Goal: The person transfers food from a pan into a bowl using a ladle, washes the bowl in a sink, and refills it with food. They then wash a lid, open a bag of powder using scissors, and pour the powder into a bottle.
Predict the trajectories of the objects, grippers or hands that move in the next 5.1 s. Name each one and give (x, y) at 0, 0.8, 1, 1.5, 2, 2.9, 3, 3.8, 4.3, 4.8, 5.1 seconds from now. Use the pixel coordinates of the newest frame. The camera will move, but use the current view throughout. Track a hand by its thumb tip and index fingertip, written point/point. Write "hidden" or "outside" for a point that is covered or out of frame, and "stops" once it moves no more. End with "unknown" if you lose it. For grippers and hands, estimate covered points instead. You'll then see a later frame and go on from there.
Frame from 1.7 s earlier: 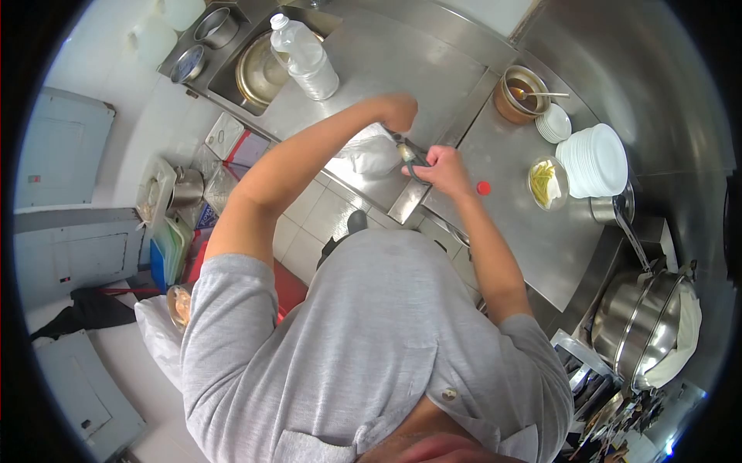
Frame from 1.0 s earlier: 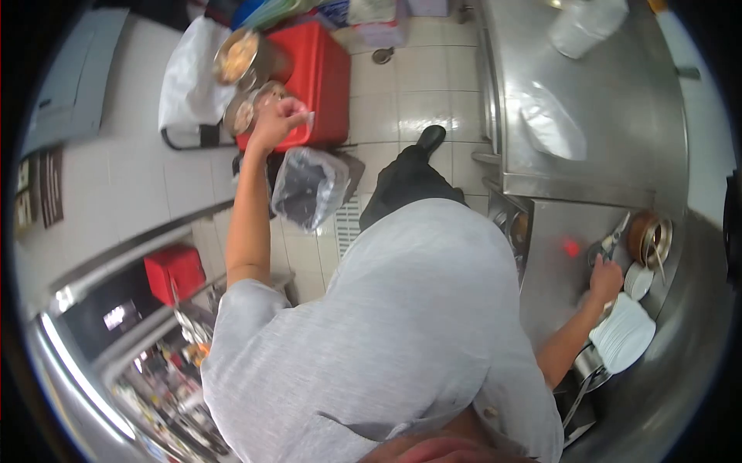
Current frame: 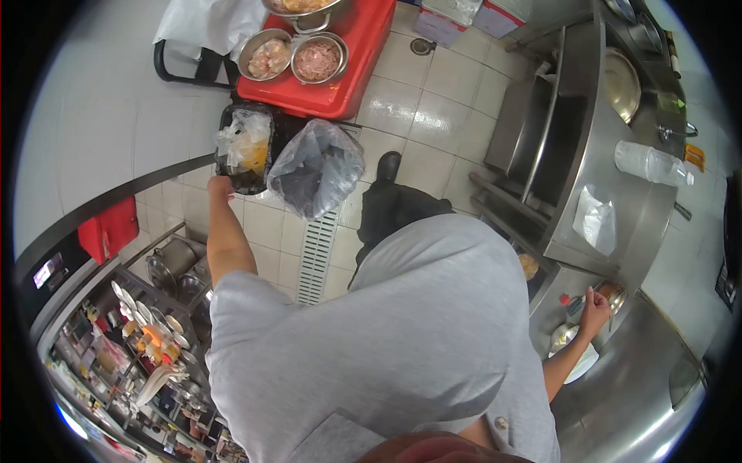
clear plastic bag of white powder: (595, 221) (595, 221) (592, 227) (595, 222) (666, 170) (704, 156) stops
left hand: (228, 179)/(231, 180) (605, 216)/(627, 196) (607, 224)/(617, 208) (616, 222)/(610, 217) (701, 183)/(695, 183) (724, 177)/(718, 169) (720, 174)/(715, 166) (719, 176)/(718, 168) (720, 181)/(718, 170) stops
right hand: (591, 288)/(592, 296) (578, 247)/(595, 253) (584, 238)/(599, 240) (597, 231)/(608, 224) (667, 196)/(671, 174) (708, 180)/(708, 161) (708, 178)/(707, 159) (707, 181)/(706, 163) (706, 180)/(704, 157) (709, 186)/(707, 160) (710, 187)/(708, 161)

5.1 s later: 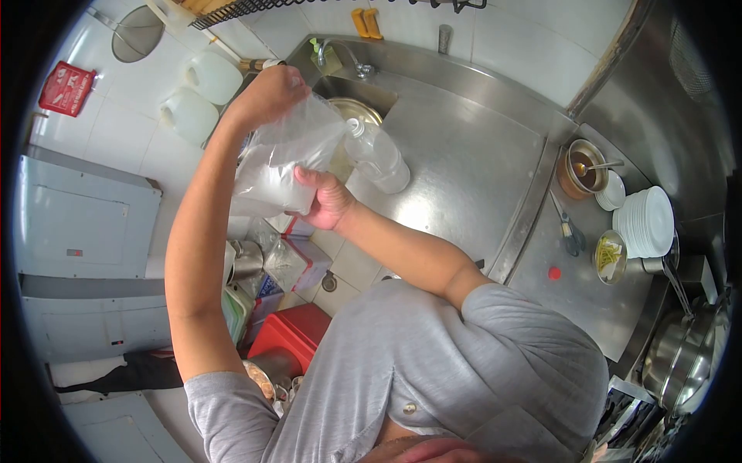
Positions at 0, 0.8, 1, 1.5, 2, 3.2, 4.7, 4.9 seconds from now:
left hand: (309, 89)/(299, 93) (311, 83)/(299, 91) (312, 82)/(300, 90) (315, 84)/(303, 89) (311, 84)/(299, 91) (321, 83)/(308, 85) (327, 84)/(317, 84) (327, 85)/(318, 85)
right hand: (301, 167)/(277, 168) (303, 162)/(275, 165) (302, 158)/(278, 165) (302, 162)/(272, 163) (301, 162)/(273, 165) (301, 156)/(279, 160) (304, 151)/(280, 154) (306, 151)/(279, 153)

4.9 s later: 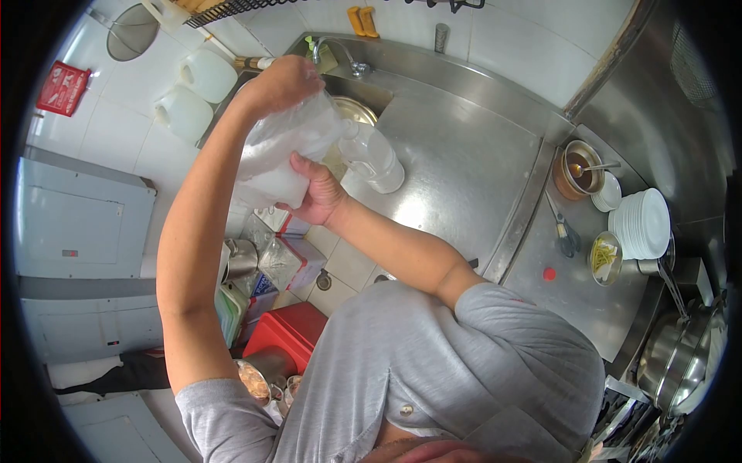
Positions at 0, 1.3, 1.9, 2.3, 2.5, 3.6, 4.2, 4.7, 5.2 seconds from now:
clear plastic bag of white powder: (285, 146) (284, 146) (285, 146) (284, 147) (284, 147) (366, 229) (370, 228) (369, 227) (376, 228)
left hand: (320, 85)/(311, 85) (319, 82)/(308, 84) (320, 83)/(310, 87) (317, 84)/(306, 86) (319, 85)/(310, 85) (349, 217)/(349, 222) (364, 236)/(351, 219) (361, 232)/(355, 224) (362, 214)/(360, 218)
right hand: (298, 153)/(272, 154) (295, 153)/(272, 154) (294, 151)/(272, 154) (293, 151)/(272, 155) (292, 154)/(274, 156) (369, 237)/(372, 214) (369, 229)/(372, 217) (371, 227)/(374, 215) (376, 222)/(376, 215)

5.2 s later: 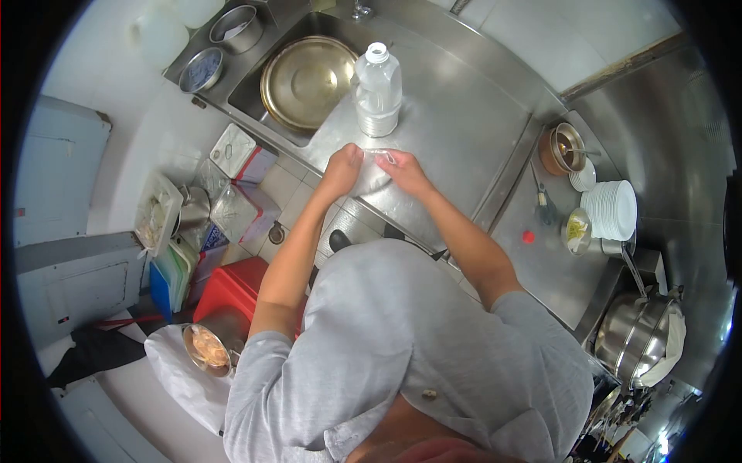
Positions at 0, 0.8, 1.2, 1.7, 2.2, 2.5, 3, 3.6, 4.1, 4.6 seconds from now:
clear plastic bag of white powder: (373, 169) (308, 126) (313, 87) (319, 80) (325, 74) (326, 72) (325, 70) (322, 70) (331, 95) (264, 149)
left hand: (361, 152)/(356, 157) (357, 26)/(332, 43) (366, 43)/(362, 24) (372, 24)/(365, 22) (371, 24)/(366, 20) (374, 21)/(368, 20) (374, 19)/(369, 21) (368, 24)/(365, 18) (354, 36)/(346, 32) (237, 120)/(237, 121)
right hand: (376, 161)/(374, 155) (321, 122)/(317, 83) (324, 87)/(327, 63) (345, 68)/(330, 55) (356, 58)/(333, 51) (352, 56)/(330, 51) (352, 53)/(330, 50) (352, 53)/(332, 47) (338, 99)/(334, 73) (286, 143)/(277, 114)

